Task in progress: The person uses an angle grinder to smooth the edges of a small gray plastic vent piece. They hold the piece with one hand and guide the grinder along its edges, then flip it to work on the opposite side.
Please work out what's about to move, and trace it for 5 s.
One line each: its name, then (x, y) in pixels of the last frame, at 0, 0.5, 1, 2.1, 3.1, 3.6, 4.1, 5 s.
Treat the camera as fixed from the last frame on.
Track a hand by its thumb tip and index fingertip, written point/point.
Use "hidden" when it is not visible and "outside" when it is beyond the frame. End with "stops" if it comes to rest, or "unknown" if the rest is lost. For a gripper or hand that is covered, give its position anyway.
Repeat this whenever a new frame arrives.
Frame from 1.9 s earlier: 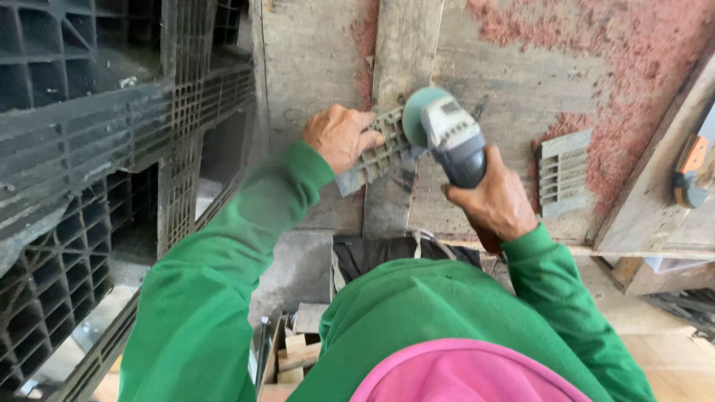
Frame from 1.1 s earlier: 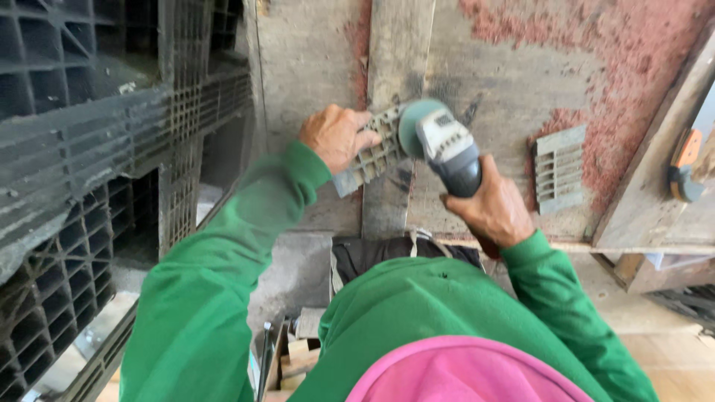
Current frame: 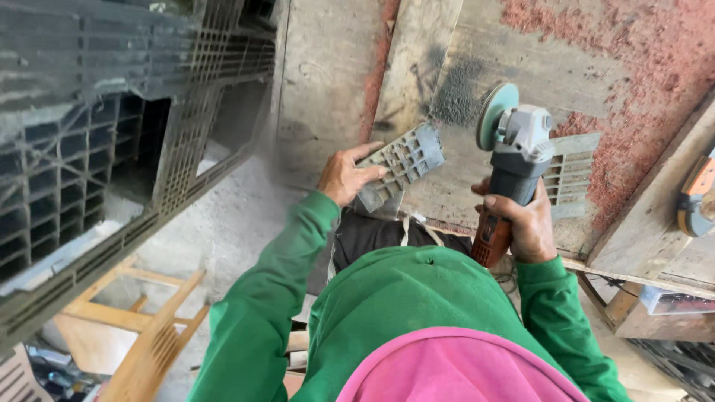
angle grinder: (515, 168) (473, 182) (460, 173) (447, 168) (448, 168) (450, 170) (450, 169) (447, 179)
gray plastic vent piece: (399, 166) (375, 161) (368, 175) (380, 173) (379, 172) (380, 172) (379, 172) (372, 164)
left hand: (380, 172)/(377, 147) (362, 171)/(332, 162) (359, 173)/(357, 168) (374, 168)/(362, 157) (374, 166)/(361, 155) (374, 167)/(361, 156) (374, 167)/(360, 156) (362, 159)/(356, 150)
right hand: (489, 200)/(502, 173) (455, 206)/(470, 180) (445, 206)/(470, 177) (435, 203)/(460, 170) (435, 203)/(461, 169) (435, 204)/(460, 169) (436, 205)/(462, 170) (438, 213)/(462, 185)

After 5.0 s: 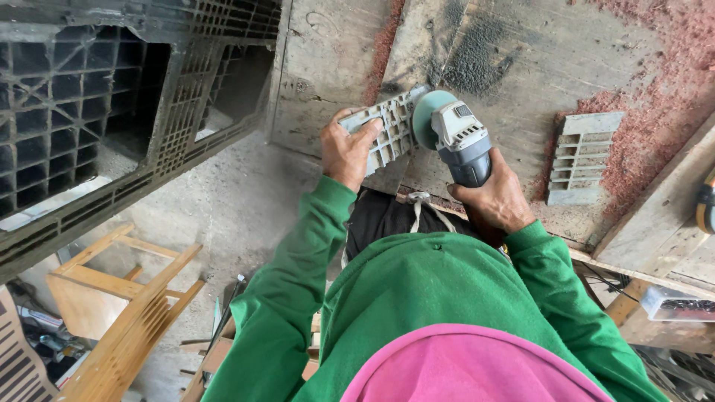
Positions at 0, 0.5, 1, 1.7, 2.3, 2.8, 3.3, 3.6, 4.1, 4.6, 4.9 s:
angle grinder: (465, 153) (467, 151) (463, 154) (463, 157) (475, 152) (468, 154) (467, 158) (466, 159) (466, 160) (466, 161) (489, 152)
gray plastic vent piece: (387, 130) (385, 129) (385, 130) (387, 128) (387, 125) (390, 120) (388, 117) stops
left hand: (377, 122)/(371, 112) (377, 122)/(370, 112) (380, 122)/(368, 111) (380, 121)/(366, 110) (378, 120)/(370, 110) (382, 119)/(371, 101) (381, 113)/(369, 96) (381, 114)/(370, 96) (380, 114)/(370, 96) (378, 113)/(369, 96) (372, 109)/(361, 91)
right hand: (452, 189)/(479, 161) (452, 187)/(479, 151) (450, 187)/(481, 159) (448, 189)/(480, 159) (459, 185)/(493, 159) (457, 188)/(488, 162) (455, 190)/(484, 163) (454, 192)/(484, 165) (455, 194)/(483, 164) (453, 194)/(483, 165) (472, 184)/(503, 155)

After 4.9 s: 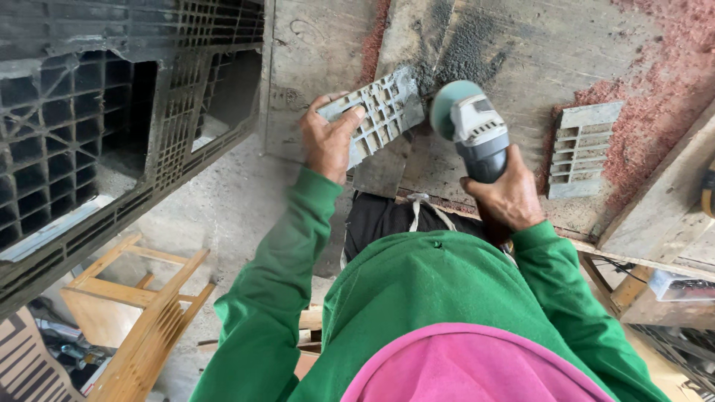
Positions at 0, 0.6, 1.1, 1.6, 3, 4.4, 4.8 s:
angle grinder: (480, 146) (457, 132) (457, 134) (458, 138) (459, 144) stops
right hand: (465, 180)/(495, 149) (445, 169)/(478, 141) (445, 172)/(478, 142) (444, 174)/(476, 143) (447, 180)/(477, 149) (447, 185)/(477, 155) (447, 185)/(477, 155)

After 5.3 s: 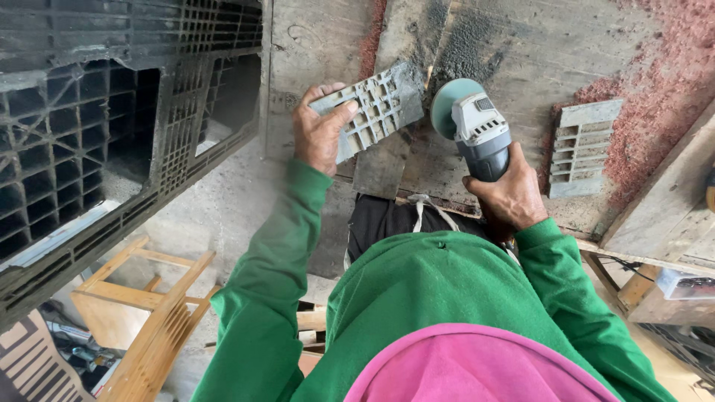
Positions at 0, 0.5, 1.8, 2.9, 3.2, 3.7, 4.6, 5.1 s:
angle grinder: (484, 145) (459, 157) (456, 149) (461, 129) (465, 113) (462, 127) (467, 93) (476, 103)
gray plastic vent piece: (371, 112) (369, 110) (367, 103) (370, 89) (370, 88) (375, 93) (377, 96) (381, 102)
left hand: (351, 105)/(339, 92) (351, 106)/(339, 88) (350, 101)/(340, 87) (358, 77)/(350, 65) (358, 80)/(350, 69) (357, 82)/(350, 70) (363, 95)/(354, 84) (366, 94)/(357, 84)
right hand: (468, 180)/(500, 150) (452, 193)/(478, 165) (455, 189)/(487, 152) (458, 164)/(491, 128) (457, 164)/(492, 124) (453, 160)/(488, 127) (462, 148)/(498, 114) (465, 150)/(501, 119)

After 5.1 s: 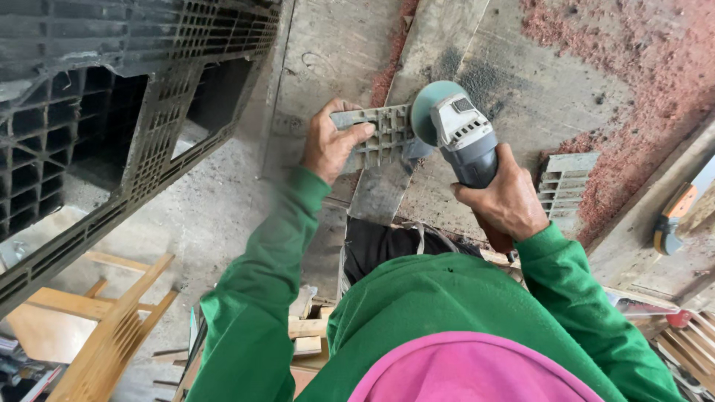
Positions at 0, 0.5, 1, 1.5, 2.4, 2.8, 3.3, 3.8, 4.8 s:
angle grinder: (468, 146) (465, 149) (469, 148) (470, 148) (468, 172) (465, 165) (463, 163) (467, 159) (464, 166)
left hand: (368, 128)/(360, 116) (373, 132)/(365, 120) (373, 132)/(366, 123) (373, 136)/(362, 125) (368, 138)/(355, 126) (369, 138)/(357, 127) (368, 137)/(355, 127) (367, 137)/(354, 127) (363, 139)/(351, 132)
right hand: (457, 189)/(488, 163) (455, 189)/(487, 157) (462, 188)/(496, 158) (458, 191)/(494, 168) (457, 206)/(491, 178) (454, 204)/(487, 174) (459, 206)/(492, 169) stops

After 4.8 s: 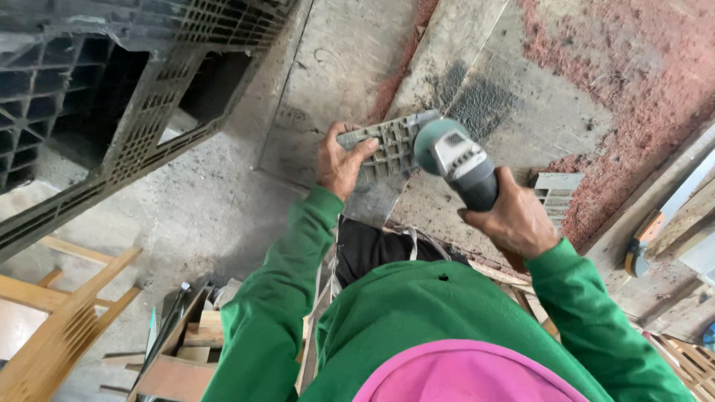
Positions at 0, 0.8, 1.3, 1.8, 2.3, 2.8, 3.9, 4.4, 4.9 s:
angle grinder: (469, 173) (473, 153) (468, 174) (467, 173) (469, 155) (473, 158) (467, 175) (467, 166) (470, 156)
gray plastic vent piece: (390, 147) (387, 142) (390, 149) (389, 146) (385, 141) (385, 146) (390, 145) (392, 152) (401, 159)
left hand: (374, 137)/(361, 129) (376, 144)/(361, 137) (376, 141)/(363, 133) (374, 138)/(361, 130) (373, 140)/(357, 134) (372, 137)/(357, 130) (376, 138)/(359, 133) (379, 153)/(359, 152) (393, 168)/(382, 143)
right hand: (465, 210)/(492, 177) (467, 207)/(500, 177) (463, 216)/(493, 180) (463, 212)/(492, 178) (470, 206)/(499, 172) (476, 201)/(502, 164) (460, 207)/(493, 179) (461, 203)/(490, 172) (469, 195)/(493, 159)

